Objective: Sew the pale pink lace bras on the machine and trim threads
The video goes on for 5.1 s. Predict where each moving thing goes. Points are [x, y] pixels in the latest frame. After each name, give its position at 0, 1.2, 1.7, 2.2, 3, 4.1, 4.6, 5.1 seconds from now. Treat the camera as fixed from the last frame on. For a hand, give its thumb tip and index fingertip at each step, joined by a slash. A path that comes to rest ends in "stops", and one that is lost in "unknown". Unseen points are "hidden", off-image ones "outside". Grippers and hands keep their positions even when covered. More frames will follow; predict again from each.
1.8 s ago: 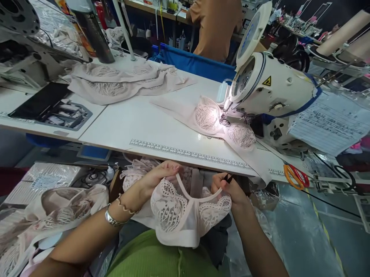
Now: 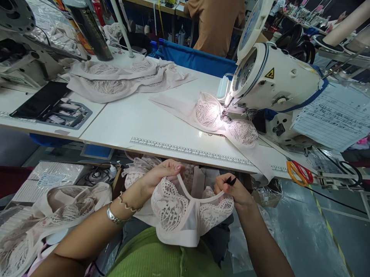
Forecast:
pale pink lace bra: [193, 212] [201, 200] [193, 193] [190, 189] [194, 190] [208, 194] [209, 195] [215, 195]
small black thread snips: [230, 182] [229, 198] [231, 202] [255, 196] [266, 191] [250, 188] stops
left hand: [184, 168]/[165, 178] [209, 183]/[212, 183] [202, 176]/[197, 178] [187, 170]/[186, 170] [192, 177]/[188, 176] [219, 182]/[212, 193] [220, 182]/[209, 190] [230, 189]/[226, 187]
right hand: [224, 187]/[228, 195] [215, 187]/[209, 190] [221, 197]/[221, 204] [236, 187]/[238, 195] [242, 188]/[246, 195] [233, 183]/[232, 186] [235, 179]/[237, 185] [229, 181]/[236, 181]

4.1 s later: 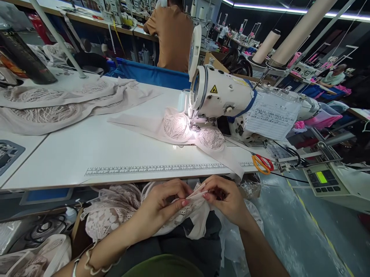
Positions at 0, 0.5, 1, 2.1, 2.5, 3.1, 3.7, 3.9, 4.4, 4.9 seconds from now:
pale pink lace bra: [179, 214] [181, 214] [187, 212] [179, 215] [175, 212] [193, 214] [170, 212] [164, 211] [169, 206] [171, 209]
small black thread snips: [219, 194] [218, 192] [216, 194] [215, 190] [209, 201] [209, 195] [255, 204] [252, 195] [239, 187] [235, 180]
left hand: [188, 197]/[184, 210] [190, 196]/[181, 208] [200, 201]/[198, 199] [199, 191]/[198, 199] [195, 185]/[196, 191] [195, 192]/[194, 188] [165, 194]/[164, 196] [162, 193]/[158, 195] [158, 188]/[153, 188] [170, 196]/[168, 193]
right hand: [202, 194]/[203, 196] [204, 189]/[208, 193] [199, 192]/[205, 191] [208, 182]/[204, 184] [196, 205]/[196, 200] [191, 192]/[196, 195] [238, 195]/[234, 200] [235, 185]/[231, 191] [220, 181]/[221, 179] [222, 176]/[224, 172]

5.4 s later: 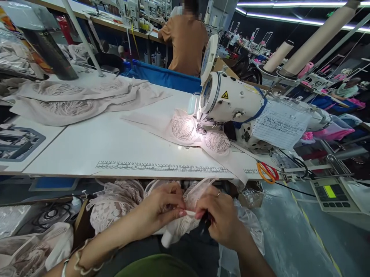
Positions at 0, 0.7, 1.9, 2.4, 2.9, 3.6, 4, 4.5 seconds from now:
pale pink lace bra: [180, 222] [167, 222] [155, 238] [154, 204] [172, 176] stops
small black thread snips: [205, 219] [209, 196] [207, 220] [192, 181] [212, 163] [209, 149] [208, 143] [207, 144]
left hand: [184, 208]/[182, 216] [178, 199]/[160, 205] unknown
right hand: [203, 208]/[198, 217] [193, 195]/[206, 207] [192, 235]/[205, 229] [194, 180]/[192, 180] [213, 161]/[207, 161] [211, 135]/[209, 133] [213, 141]/[199, 137] [209, 142]/[200, 138]

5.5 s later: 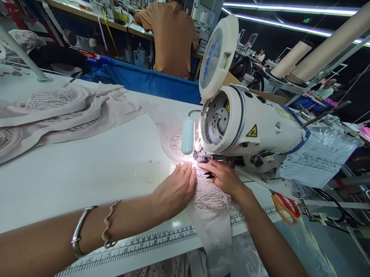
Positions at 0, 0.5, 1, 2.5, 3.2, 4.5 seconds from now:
pale pink lace bra: [195, 168] [191, 167] [191, 165] [180, 156] [183, 155] [179, 146]
left hand: [193, 185]/[196, 168] [186, 172]/[192, 170] [182, 162]/[190, 168] [189, 173]/[193, 175] [180, 168]/[188, 172] [185, 170]/[196, 172]
right hand: [213, 173]/[197, 166] [212, 170]/[197, 164] [212, 171]/[196, 164] [206, 172]/[195, 174] [208, 171]/[196, 173] [210, 172]/[199, 176]

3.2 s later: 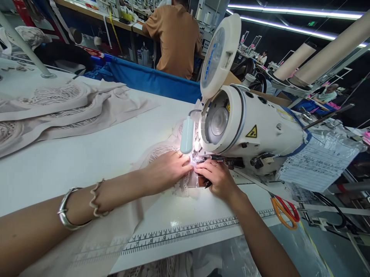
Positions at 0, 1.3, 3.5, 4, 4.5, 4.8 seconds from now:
pale pink lace bra: [182, 154] [177, 145] [169, 132] stops
pale pink lace bra: [32, 129] [32, 129] [32, 129] [86, 189] [144, 252] [167, 229]
small black thread snips: [206, 182] [209, 183] [245, 164] [253, 184] outside [188, 243]
left hand: [179, 167]/[187, 172] [184, 170]/[195, 172] unknown
right hand: [207, 171]/[195, 173] [209, 173]/[198, 176] [245, 167]/[235, 155] [252, 181]/[241, 172] outside [170, 237]/[168, 256]

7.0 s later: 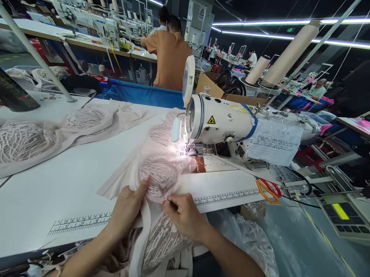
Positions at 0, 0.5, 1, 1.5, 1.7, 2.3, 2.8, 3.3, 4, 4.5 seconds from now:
pale pink lace bra: [159, 204] [170, 200] [198, 184] [196, 181] [198, 181] [193, 186] [193, 185] [195, 184] [194, 182] [193, 179]
small black thread snips: [173, 205] [183, 196] [220, 153] [206, 158] [200, 159] [191, 169] [190, 169] [190, 168] [191, 165] [199, 170]
left hand: [156, 176]/[137, 202] [131, 150]/[124, 134] [190, 185]/[196, 171] [190, 180]/[196, 173] [187, 169]/[191, 171] [188, 171]/[188, 166] [188, 173]/[188, 159] [188, 173]/[187, 157] [180, 167]/[185, 171] unknown
right hand: [162, 205]/[175, 215] [181, 197]/[182, 204] [226, 157]/[216, 154] unknown

